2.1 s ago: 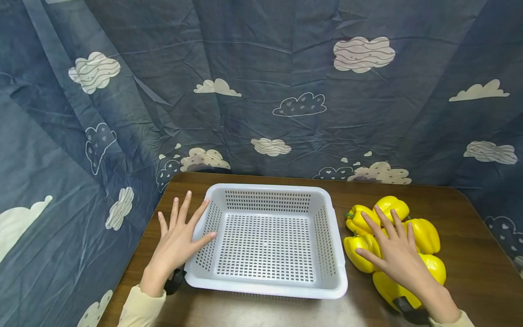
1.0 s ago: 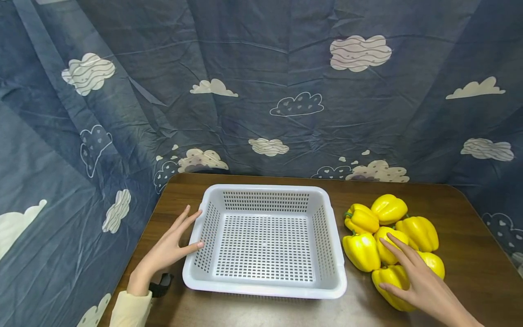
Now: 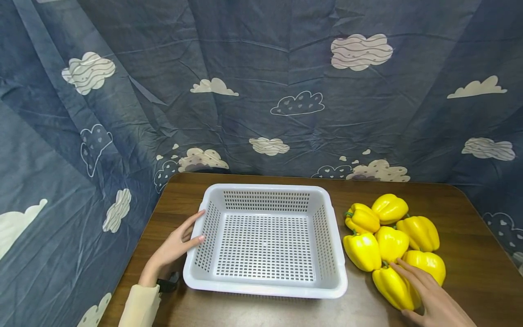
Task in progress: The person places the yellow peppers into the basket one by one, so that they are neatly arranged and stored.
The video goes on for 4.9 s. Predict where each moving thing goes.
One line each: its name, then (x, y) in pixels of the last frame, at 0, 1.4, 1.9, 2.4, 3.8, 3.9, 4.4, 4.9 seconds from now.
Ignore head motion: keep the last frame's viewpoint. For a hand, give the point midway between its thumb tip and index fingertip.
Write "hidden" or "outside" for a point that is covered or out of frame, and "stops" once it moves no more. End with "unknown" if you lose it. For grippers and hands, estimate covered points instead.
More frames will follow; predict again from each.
yellow bell pepper: (395, 287) (368, 245) (349, 230) (322, 220) (258, 211) (254, 212) (242, 214) (234, 217)
right hand: (398, 287) (375, 244) (356, 228) (329, 219) (264, 211) (262, 211) (249, 212) (241, 214)

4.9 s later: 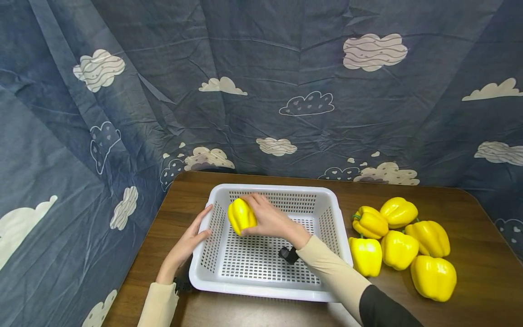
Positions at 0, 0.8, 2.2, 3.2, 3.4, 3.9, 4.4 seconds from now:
right hand: (248, 214) (241, 217) (243, 214) (274, 198) (282, 198) (310, 201) (333, 204)

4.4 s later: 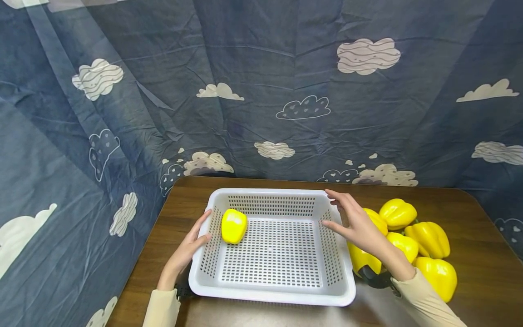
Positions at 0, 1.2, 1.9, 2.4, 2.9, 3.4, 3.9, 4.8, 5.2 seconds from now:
yellow bell pepper: (364, 260) (364, 260) (364, 260) (364, 258) (362, 256) (362, 257) (364, 247) (364, 236) (362, 233)
right hand: (331, 207) (358, 235) (365, 248) (365, 255) (364, 256) (365, 255) (371, 245) (371, 234) (369, 232)

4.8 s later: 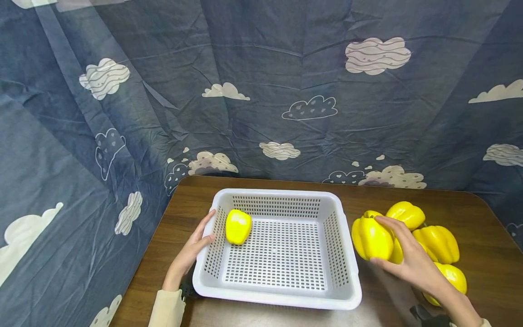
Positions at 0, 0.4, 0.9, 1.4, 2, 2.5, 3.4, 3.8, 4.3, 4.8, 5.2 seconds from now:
yellow bell pepper: (372, 240) (370, 237) (363, 233) (345, 228) (314, 223) (295, 221) (278, 221) (274, 222) (266, 222) (263, 224) (262, 226)
right hand: (378, 237) (376, 235) (369, 231) (351, 226) (321, 221) (303, 219) (285, 219) (280, 220) (271, 220) (268, 221) (267, 223)

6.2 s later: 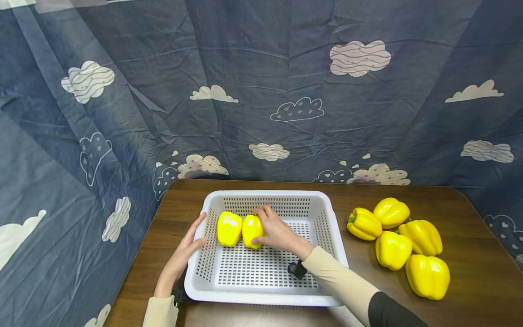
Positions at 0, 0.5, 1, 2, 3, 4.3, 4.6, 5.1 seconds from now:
yellow bell pepper: (364, 224) (364, 224) (364, 224) (364, 224) (364, 224) (363, 223) (361, 223) (354, 227)
right hand: (259, 225) (262, 220) (271, 215) (308, 208) (347, 213) (368, 220) (366, 222) (362, 224)

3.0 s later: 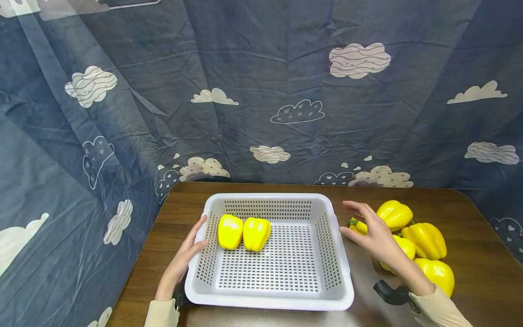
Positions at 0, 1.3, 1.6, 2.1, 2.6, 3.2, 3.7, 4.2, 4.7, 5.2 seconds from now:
right hand: (347, 215) (369, 223) (367, 224) (363, 227) (365, 227) (363, 227) (364, 228) (365, 228) (364, 225) (364, 216)

